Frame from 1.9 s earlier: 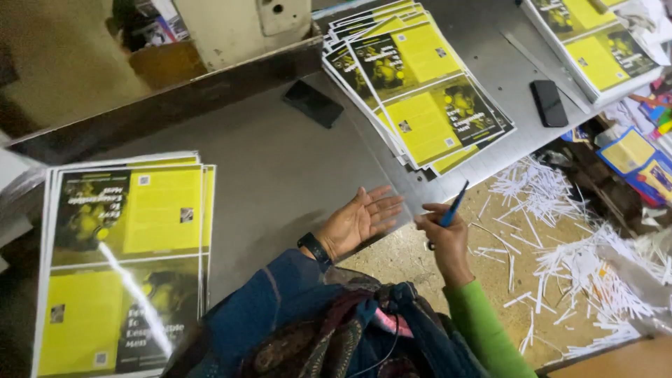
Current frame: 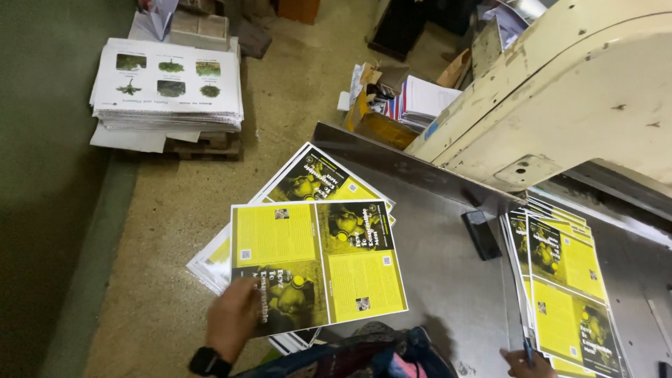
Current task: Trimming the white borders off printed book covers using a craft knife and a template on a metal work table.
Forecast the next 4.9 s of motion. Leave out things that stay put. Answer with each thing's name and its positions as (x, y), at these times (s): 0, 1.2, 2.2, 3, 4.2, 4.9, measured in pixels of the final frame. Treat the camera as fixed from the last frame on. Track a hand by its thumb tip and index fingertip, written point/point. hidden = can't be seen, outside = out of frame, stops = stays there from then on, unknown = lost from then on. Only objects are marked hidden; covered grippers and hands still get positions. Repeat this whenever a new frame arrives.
blue craft knife: (528, 350) (426, 285) (519, 257) outside (482, 252) (473, 331)
yellow and black book cover sheet with white back: (318, 264) (312, 250) (457, 300) (419, 283) (457, 258) (440, 259)
left hand: (255, 293)/(259, 283) (221, 301)/(217, 286) (315, 228)/(325, 220) (407, 282)/(424, 263) (476, 249)/(475, 246) (457, 241)/(457, 241)
right hand: (502, 351)/(506, 365) (404, 293)/(414, 278) (500, 263)/(499, 256) outside (464, 256)/(469, 258) (463, 336)/(467, 336)

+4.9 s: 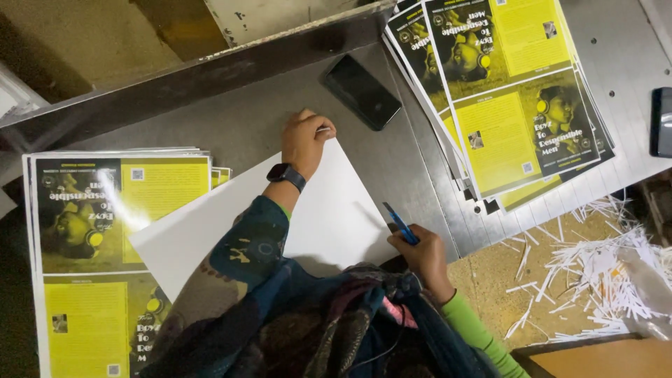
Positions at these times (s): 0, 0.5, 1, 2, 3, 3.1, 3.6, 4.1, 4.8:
blue craft knife: (401, 225) (389, 179) (348, 160) (350, 163) (375, 206) (379, 211) (395, 237) (408, 258) (419, 281)
left hand: (332, 132)/(331, 132) (334, 162)/(333, 144) (332, 165)/(330, 146) (333, 164)/(331, 147) (354, 199)/(330, 144) (355, 200)/(330, 143) (363, 204)/(330, 144) (364, 205)/(328, 140) (361, 202)/(326, 139)
right hand: (390, 239)/(396, 234) (391, 200)/(392, 177) (351, 166)/(344, 153) (356, 173)/(348, 160) (385, 219)/(376, 204) (388, 224)/(378, 209) (399, 252)/(393, 237) (417, 277)/(409, 259) (424, 303)/(421, 282)

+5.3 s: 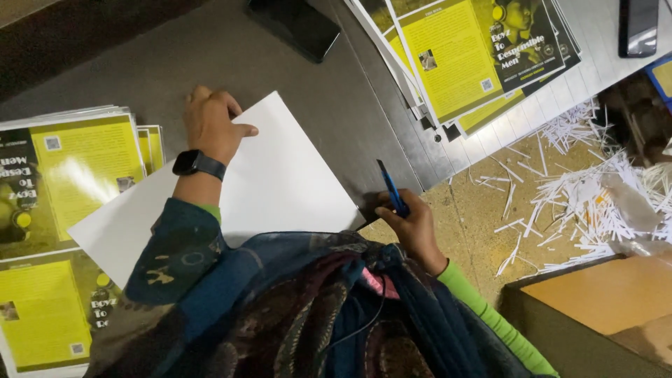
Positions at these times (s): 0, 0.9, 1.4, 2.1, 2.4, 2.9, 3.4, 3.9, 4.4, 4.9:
blue craft knife: (393, 191) (365, 175) (340, 99) (497, 77) (574, 190) (583, 219) (514, 181) (339, 112) (361, 118) (329, 106)
yellow and black book cover sheet with white back: (220, 218) (224, 202) (239, 210) (245, 208) (228, 189) (203, 87) (240, 155) (255, 158) (246, 173) (236, 176)
left hand: (254, 133)/(235, 114) (227, 109)/(221, 96) (259, 110)/(257, 98) (279, 114)/(281, 100) (270, 93)/(285, 78) (333, 139)/(338, 140) (345, 186)/(338, 186) (332, 197)/(335, 188) (137, 155)/(55, 120) (255, 109)/(233, 56)
right hand: (376, 210)/(383, 196) (347, 195)/(353, 186) (317, 130)/(326, 118) (457, 79)/(459, 78) (550, 197)/(583, 183) (554, 216)/(538, 175) (467, 181)/(476, 169) (321, 132)/(327, 118) (328, 137)/(334, 129) (320, 124)/(321, 116)

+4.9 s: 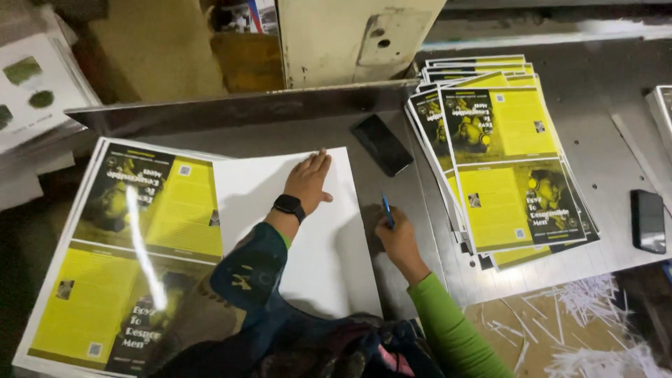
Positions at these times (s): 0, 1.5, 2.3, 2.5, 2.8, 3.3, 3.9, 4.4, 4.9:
blue craft knife: (387, 212) (353, 171) (368, 192) (365, 204) (353, 212) (401, 161) (439, 183) (401, 222) (418, 265)
yellow and black book cover sheet with white back: (294, 244) (290, 238) (290, 237) (294, 230) (288, 237) (287, 239) (274, 231) (276, 226) (257, 191)
left hand: (330, 197)/(329, 157) (323, 182)/(339, 153) (323, 197)/(329, 156) (269, 204)/(249, 165) (243, 204)/(207, 191) (227, 212)/(215, 186) (193, 221)/(179, 206) (206, 208)/(191, 194) (185, 194)/(165, 165)
right hand: (377, 224)/(379, 217) (354, 183)/(351, 168) (367, 209)/(369, 191) (366, 216)/(365, 207) (357, 223)/(355, 213) (383, 166)/(388, 150) (415, 183)/(418, 183) (377, 231)/(383, 226) (396, 274)/(399, 275)

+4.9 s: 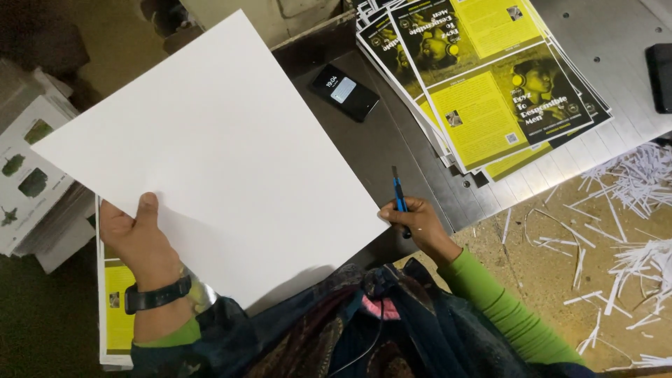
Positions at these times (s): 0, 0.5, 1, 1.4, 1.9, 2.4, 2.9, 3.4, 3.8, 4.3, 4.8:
blue craft knife: (400, 200) (545, 217) (525, 195) (508, 176) (388, 179) (375, 178) (385, 168) (392, 172) (392, 171) (399, 170) (390, 175)
yellow and black book cover sheet with white back: (215, 173) (201, 157) (235, 220) (269, 212) (278, 193) (278, 220) (281, 208) (284, 212) (284, 208) (288, 210) (283, 212)
left hand: (152, 194)/(123, 174) (131, 184)/(89, 160) (165, 166)/(154, 118) (230, 166)/(221, 126) (256, 144)/(258, 118) (249, 267)/(245, 241) (227, 274)/(212, 240) (223, 276)/(208, 247) (213, 278)/(207, 247) (214, 278)/(206, 249) (220, 276)/(205, 249)
right hand: (381, 214)/(384, 214) (528, 220)/(522, 220) (558, 207)/(588, 179) (479, 199)/(494, 166) (367, 200)/(377, 192) (365, 192)/(380, 192) (370, 196)/(394, 171) (377, 197)/(401, 175) (379, 198)/(403, 175) (384, 193)/(410, 172) (375, 198)/(400, 175)

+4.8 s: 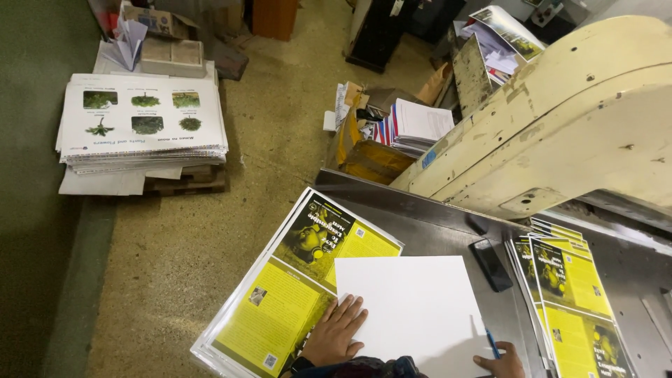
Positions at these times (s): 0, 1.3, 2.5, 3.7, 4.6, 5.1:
right hand: (473, 355)/(497, 349) (473, 356)/(494, 346) (471, 356)/(492, 345) (473, 357)/(493, 346) (470, 357)/(491, 345) (473, 359)/(484, 345)

